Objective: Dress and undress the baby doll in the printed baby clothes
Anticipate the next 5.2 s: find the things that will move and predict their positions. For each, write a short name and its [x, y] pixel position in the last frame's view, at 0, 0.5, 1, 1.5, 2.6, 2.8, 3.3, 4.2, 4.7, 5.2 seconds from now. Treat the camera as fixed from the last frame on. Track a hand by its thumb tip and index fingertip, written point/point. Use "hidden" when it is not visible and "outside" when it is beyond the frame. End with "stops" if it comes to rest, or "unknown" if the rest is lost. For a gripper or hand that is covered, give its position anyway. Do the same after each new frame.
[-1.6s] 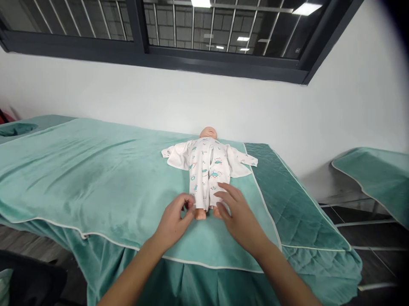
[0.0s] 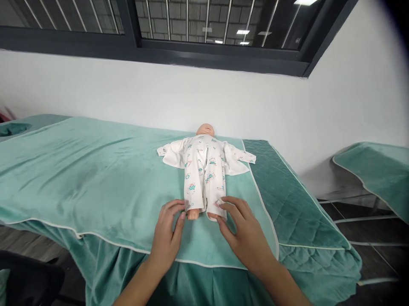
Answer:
left hand: [183, 215]/[187, 206] [190, 212]/[189, 212] [178, 219]/[180, 219] [180, 171]/[184, 167] [197, 167]/[198, 160] [198, 166]/[200, 163] [194, 163]/[197, 160] [188, 176]/[188, 179] [187, 177]/[189, 181] [185, 175]/[191, 179]
right hand: [221, 218]/[218, 209] [204, 207]/[200, 206] [205, 216]/[200, 215] [226, 176]/[221, 173] [220, 174]/[218, 173] [220, 174]/[217, 173] [219, 175]/[217, 173] [220, 178]/[218, 176] [223, 177]/[223, 176] [228, 172]/[227, 170]

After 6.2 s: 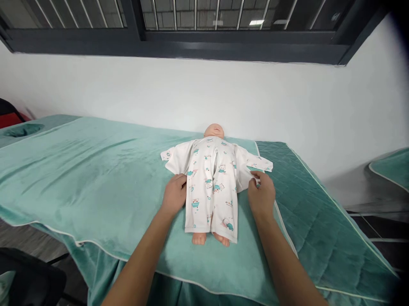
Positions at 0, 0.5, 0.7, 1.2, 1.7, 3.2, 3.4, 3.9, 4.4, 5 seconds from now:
printed baby shirt: [215, 155] [215, 155] [215, 155] [215, 155] [215, 155] [209, 157] [209, 157] [210, 158] [210, 158] [207, 157]
left hand: [188, 183]/[189, 190] [188, 183]/[189, 190] [188, 183]/[189, 190] [188, 183]/[189, 190] [188, 183]/[190, 190] [183, 184]/[188, 188] [183, 184]/[188, 187] [182, 184]/[187, 186] [182, 184]/[187, 186] [168, 162]/[166, 164]
right hand: [251, 181]/[247, 173] [250, 181]/[251, 178] [250, 181]/[250, 181] [254, 178]/[257, 176] [254, 181]/[257, 177] [223, 179]/[221, 173] [226, 181]/[221, 178] [235, 179]/[232, 176] [235, 181]/[233, 184] [217, 137]/[218, 141]

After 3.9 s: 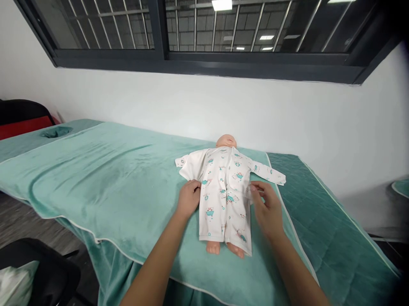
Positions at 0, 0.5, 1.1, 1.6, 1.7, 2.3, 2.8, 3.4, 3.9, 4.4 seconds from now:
left hand: [197, 190]/[202, 192] [197, 190]/[202, 193] [184, 168]/[181, 169] [232, 174]/[233, 178] [233, 178]/[233, 181] [227, 145]/[227, 147] [229, 142]/[229, 143] [229, 146]/[230, 143] [228, 149]/[231, 142] [227, 144]/[230, 146]
right hand: [251, 189]/[248, 186] [250, 191]/[248, 194] [231, 147]/[233, 151] [231, 148]/[233, 151] [232, 147]/[233, 151] [233, 146]/[231, 147] [234, 145]/[231, 143] [230, 149]/[229, 146] [229, 151]/[230, 147] [234, 147]/[232, 147]

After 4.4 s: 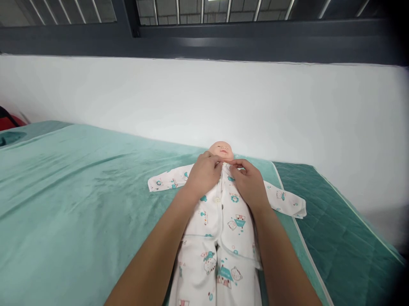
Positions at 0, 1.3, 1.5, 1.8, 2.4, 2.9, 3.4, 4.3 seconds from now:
left hand: [222, 162]/[227, 164] [219, 167]/[225, 165] [217, 165]/[224, 163] [220, 175]/[222, 179] [226, 176]/[224, 181] [225, 178]/[222, 177] [227, 177]/[221, 174] [223, 183]/[221, 176]
right hand: [232, 168]/[229, 165] [232, 170]/[226, 168] [235, 169]/[232, 168] [224, 183]/[234, 190] [230, 175]/[230, 181] [226, 179]/[226, 179] [221, 183]/[224, 181] [220, 190]/[224, 182]

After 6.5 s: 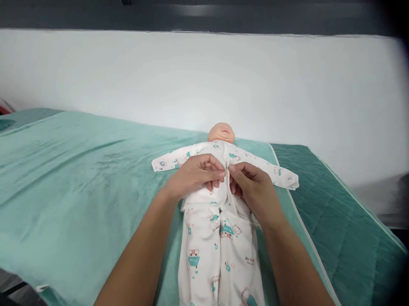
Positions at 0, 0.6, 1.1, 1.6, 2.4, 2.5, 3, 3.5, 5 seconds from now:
left hand: [227, 175]/[224, 174] [230, 177]/[223, 179] [219, 179]/[223, 179] [218, 181]/[222, 172] [220, 178]/[219, 186] [220, 177]/[220, 182] [224, 178]/[219, 185] [220, 177]/[214, 186] [157, 172]/[160, 160]
right hand: [231, 166]/[230, 180] [233, 165]/[229, 177] [233, 165]/[229, 178] [225, 172]/[226, 175] [232, 168]/[233, 170] [233, 168]/[233, 169] [229, 170]/[229, 171] [230, 169]/[230, 170] [281, 189]/[280, 173]

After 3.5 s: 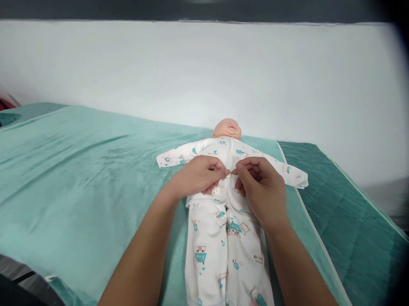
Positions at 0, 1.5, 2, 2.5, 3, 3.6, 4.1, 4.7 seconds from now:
left hand: [228, 174]/[222, 182] [162, 168]/[164, 155] [157, 162]/[162, 153] [153, 161]/[160, 151] [152, 161]/[157, 146] [156, 162]/[159, 151] [160, 163]/[159, 147] [166, 163]/[163, 149]
right hand: [239, 165]/[239, 166] [291, 187]/[289, 171] [300, 185]/[297, 178] [297, 186]/[293, 176] [311, 184]/[313, 172] [303, 185]/[302, 176] [290, 187]/[293, 173] [300, 215]/[296, 196]

